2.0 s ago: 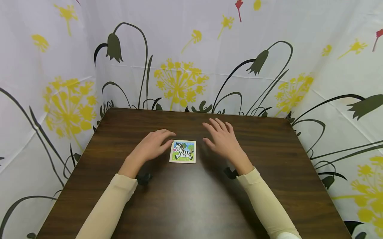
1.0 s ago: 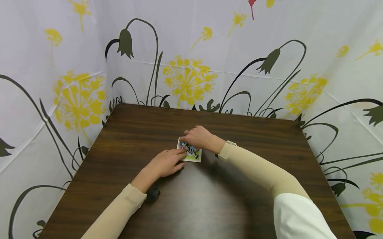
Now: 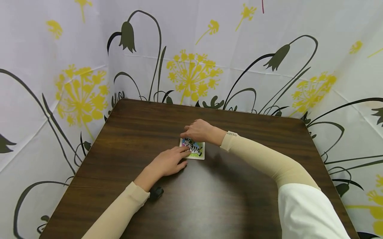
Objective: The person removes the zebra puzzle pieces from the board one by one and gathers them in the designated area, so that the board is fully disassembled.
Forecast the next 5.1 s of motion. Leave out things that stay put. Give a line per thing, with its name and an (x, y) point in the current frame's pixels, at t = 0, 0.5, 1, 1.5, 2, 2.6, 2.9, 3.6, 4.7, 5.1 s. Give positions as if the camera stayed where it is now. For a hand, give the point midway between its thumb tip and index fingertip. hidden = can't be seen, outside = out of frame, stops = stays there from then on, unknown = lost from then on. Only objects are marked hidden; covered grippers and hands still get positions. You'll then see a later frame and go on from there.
blue corner puzzle piece with zebra ear: hidden hidden (185, 140) (186, 140) (186, 139) (187, 138) (189, 139) (205, 135) (215, 140) (215, 140)
right hand: (179, 138) (178, 137) (179, 138) (177, 137) (178, 137) (179, 134) (183, 135) (199, 132) (209, 136) (209, 135)

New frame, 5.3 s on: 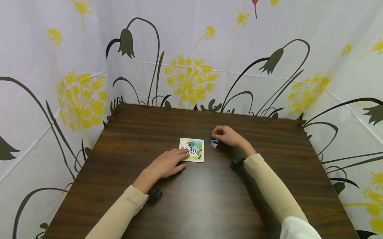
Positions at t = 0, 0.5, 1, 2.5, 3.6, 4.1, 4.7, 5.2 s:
right hand: (205, 136) (186, 141) (181, 143) stops

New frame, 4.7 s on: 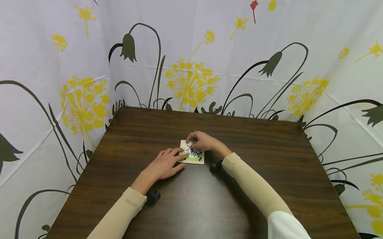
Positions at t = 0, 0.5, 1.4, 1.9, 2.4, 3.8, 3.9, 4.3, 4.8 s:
blue-green edge puzzle piece with zebra mane: (192, 143) (192, 144) (192, 144) (192, 144) (192, 145) (193, 143) (194, 143) (206, 141) (222, 141)
right hand: (181, 144) (181, 144) (183, 143) (183, 143) (183, 143) (186, 142) (187, 142) (198, 139) (214, 139)

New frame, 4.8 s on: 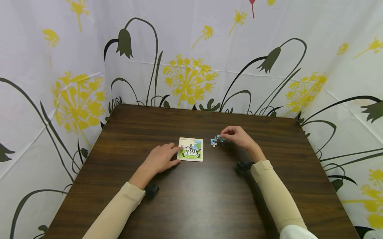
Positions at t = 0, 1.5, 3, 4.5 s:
right hand: (213, 136) (217, 142) (192, 143) (189, 141)

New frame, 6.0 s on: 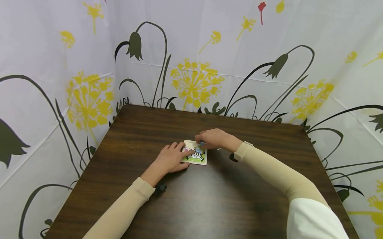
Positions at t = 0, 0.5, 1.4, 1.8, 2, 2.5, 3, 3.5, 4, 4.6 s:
corner puzzle piece with green tree: (202, 145) (201, 145) (199, 147) (207, 145) (216, 145) (238, 146) (243, 147) stops
left hand: (185, 156) (185, 156) (185, 156) (184, 156) (183, 158) (178, 148) stops
right hand: (192, 146) (193, 145) (191, 145) (200, 141) (209, 141) (230, 142) (234, 142) (232, 144) (234, 148) (235, 148)

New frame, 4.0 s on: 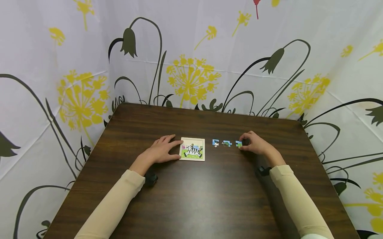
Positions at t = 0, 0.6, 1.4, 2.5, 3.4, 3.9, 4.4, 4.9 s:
right hand: (232, 145) (233, 145) (224, 137) (177, 147) (177, 147) (179, 146) (178, 146) (185, 144)

